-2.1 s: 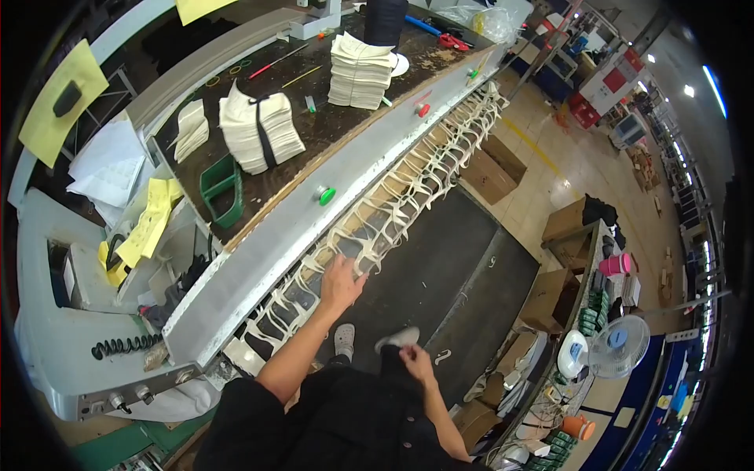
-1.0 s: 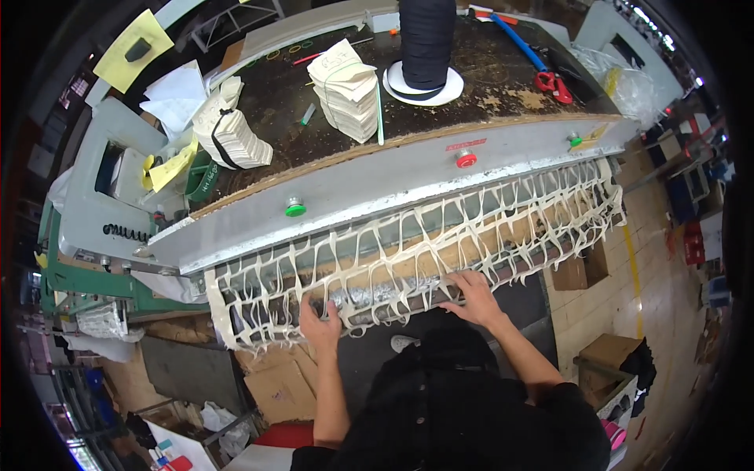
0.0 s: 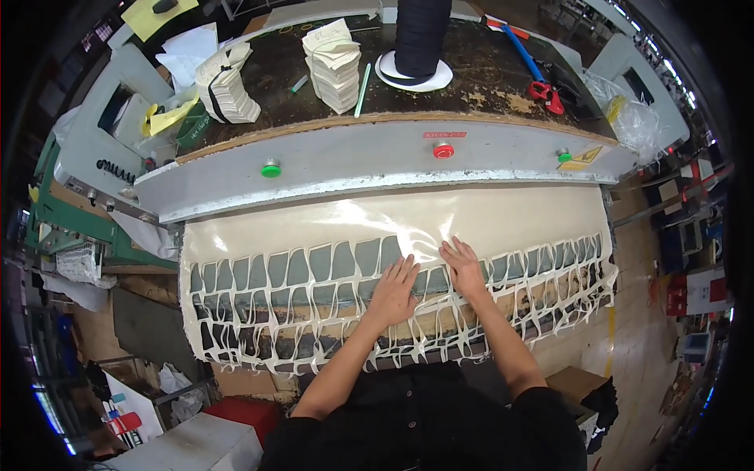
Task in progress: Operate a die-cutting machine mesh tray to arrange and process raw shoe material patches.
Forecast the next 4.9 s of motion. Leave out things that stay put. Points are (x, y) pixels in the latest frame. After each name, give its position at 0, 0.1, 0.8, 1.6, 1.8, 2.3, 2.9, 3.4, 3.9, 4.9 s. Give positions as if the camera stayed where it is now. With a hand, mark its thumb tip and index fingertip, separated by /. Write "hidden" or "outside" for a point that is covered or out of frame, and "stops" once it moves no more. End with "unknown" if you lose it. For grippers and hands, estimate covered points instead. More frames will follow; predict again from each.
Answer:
green metal cutting die: (192, 127) (192, 127) (192, 127) (243, 172) (406, 230) (425, 242) (418, 250) (415, 252) (414, 252) (408, 245)
left hand: (412, 291)/(417, 262) (411, 292)/(418, 262) (415, 273)/(405, 246) (261, 187)/(256, 203) (417, 242)/(403, 251) (431, 272)/(416, 253) (422, 298)/(407, 268) (417, 298)/(403, 269) (417, 298)/(404, 269) (415, 292)/(397, 264)
right hand: (450, 263)/(440, 248) (446, 267)/(441, 251) (404, 245)/(399, 218) (434, 254)/(436, 229) (455, 260)/(457, 237) (423, 264)/(426, 242) (418, 276)/(424, 269) (416, 278)/(420, 269) (415, 278)/(419, 270) (414, 273)/(416, 255)

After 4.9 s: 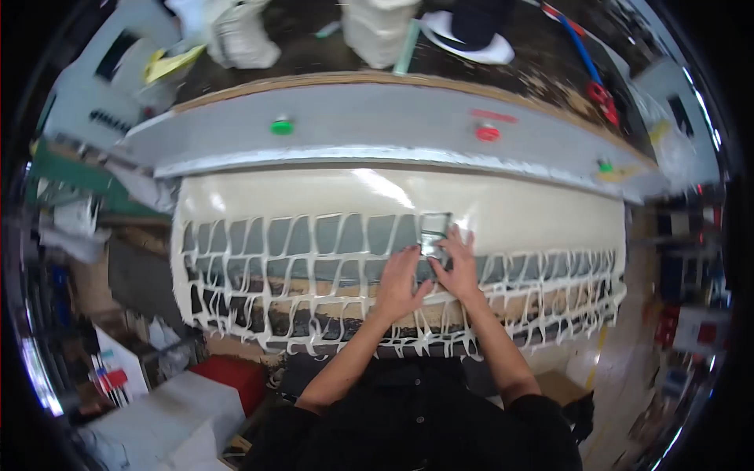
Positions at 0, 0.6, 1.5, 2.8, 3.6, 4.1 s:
sliding tray with cream cut-out sheet: (403, 261) (323, 248) (418, 251) (428, 265) (418, 261) (418, 261)
left hand: (428, 282)/(418, 250) (574, 256)/(567, 253) (490, 440)/(489, 435) (515, 421)/(516, 420) (471, 293)/(468, 281) (437, 277)/(420, 241)
right hand: (431, 262)/(438, 245) (374, 298)/(366, 296) (342, 315)/(357, 297) (337, 341)/(331, 317) (426, 252)/(432, 237) (433, 255)/(445, 227)

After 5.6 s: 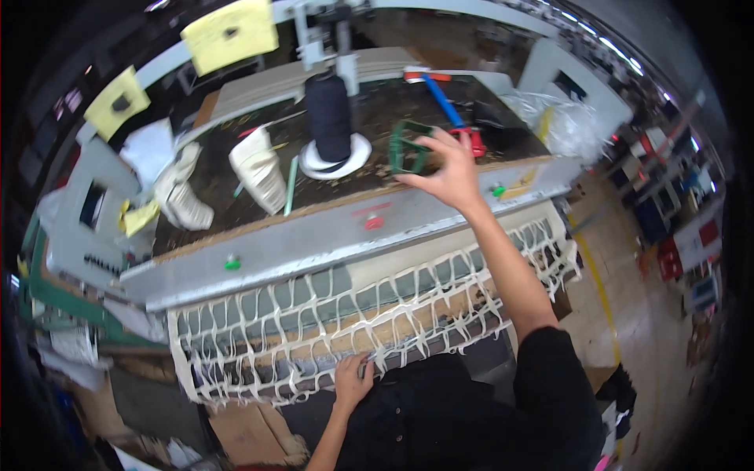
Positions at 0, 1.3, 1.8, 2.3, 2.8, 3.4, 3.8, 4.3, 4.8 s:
sliding tray with cream cut-out sheet: (383, 313) (562, 261) (623, 278) stops
left hand: (371, 364)/(368, 356) (436, 287)/(437, 258) (467, 296)/(475, 269) (511, 320)/(523, 296) (517, 324)/(530, 301) (491, 307)/(504, 282) (493, 312)/(512, 292) (499, 304)/(520, 288) (491, 274)/(511, 256)
right hand: (401, 185)/(416, 151) (482, 379)/(484, 372) (436, 436)/(473, 410) (453, 429)/(494, 427) (451, 427)/(490, 408) (449, 436)/(487, 413) (622, 352)/(619, 331) (638, 338)/(627, 312) (651, 314)/(635, 288)

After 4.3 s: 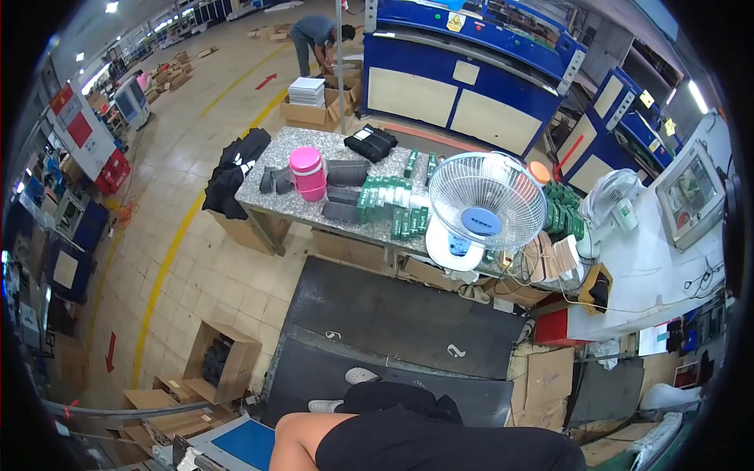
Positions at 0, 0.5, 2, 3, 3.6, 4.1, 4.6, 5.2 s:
sliding tray with cream cut-out sheet: outside outside outside outside (397, 457) (397, 445) stops
left hand: (302, 455)/(272, 454) outside outside (405, 459)/(407, 465) outside outside outside outside

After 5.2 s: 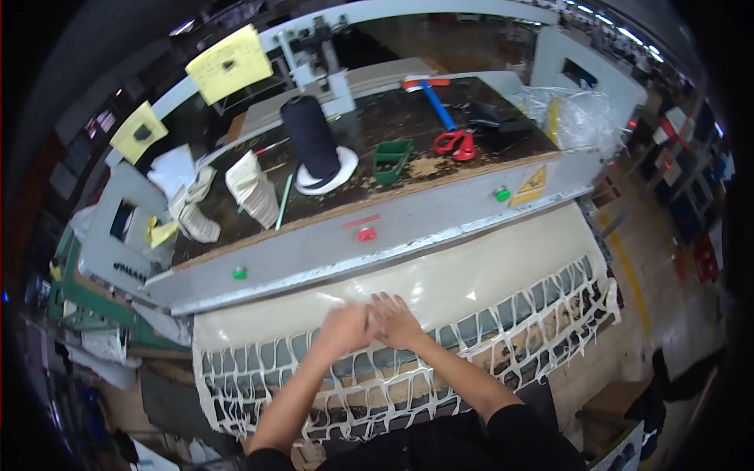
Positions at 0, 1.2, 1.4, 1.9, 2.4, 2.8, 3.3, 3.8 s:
green metal cutting die: (391, 160) (404, 275) (387, 302) (398, 316) (403, 316) (404, 319) (403, 317) (404, 312)
left hand: (384, 316)/(374, 304) (407, 299)/(395, 296) (398, 321)/(389, 320) (395, 341)/(388, 328) (401, 349)/(390, 331) stops
right hand: (376, 333)/(371, 303) (414, 321)/(415, 289) (408, 327)/(416, 287) (403, 334)/(403, 309) (405, 336)/(409, 312) (407, 338)/(411, 313) (407, 337)/(410, 312) (408, 338)/(411, 306)

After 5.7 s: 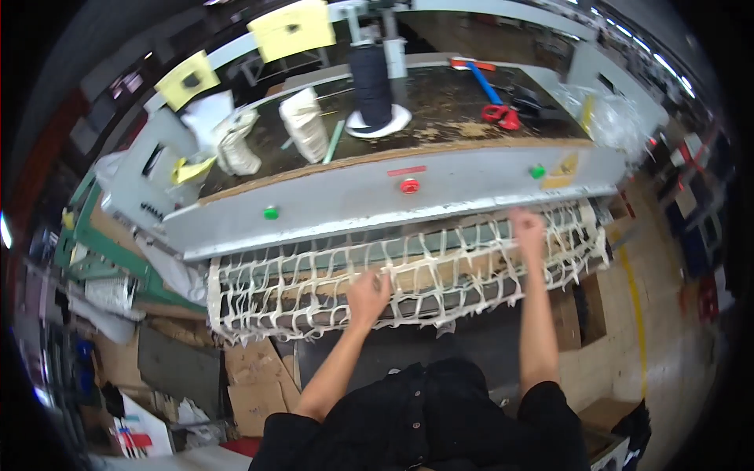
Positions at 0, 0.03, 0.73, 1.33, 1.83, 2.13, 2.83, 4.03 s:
green metal cutting die: hidden hidden hidden hidden (412, 255) (420, 284) (425, 285) (428, 248)
sliding tray with cream cut-out sheet: (412, 268) (411, 271) (379, 285) (381, 273) (398, 296) (408, 317) (408, 317) (407, 293)
left hand: (384, 269)/(376, 272) (387, 281)/(380, 287) (414, 289)/(404, 295) (426, 292)/(418, 294) (408, 314)/(396, 317) (433, 294)/(411, 275) (418, 309)/(421, 299) (427, 336)/(417, 330)
right hand: (488, 224)/(492, 234) (515, 201)/(516, 220) (489, 282)/(492, 276) (489, 300)/(494, 286) (470, 332)/(477, 322) (448, 293)/(451, 281) (434, 307)/(431, 279) (517, 202)/(520, 216)

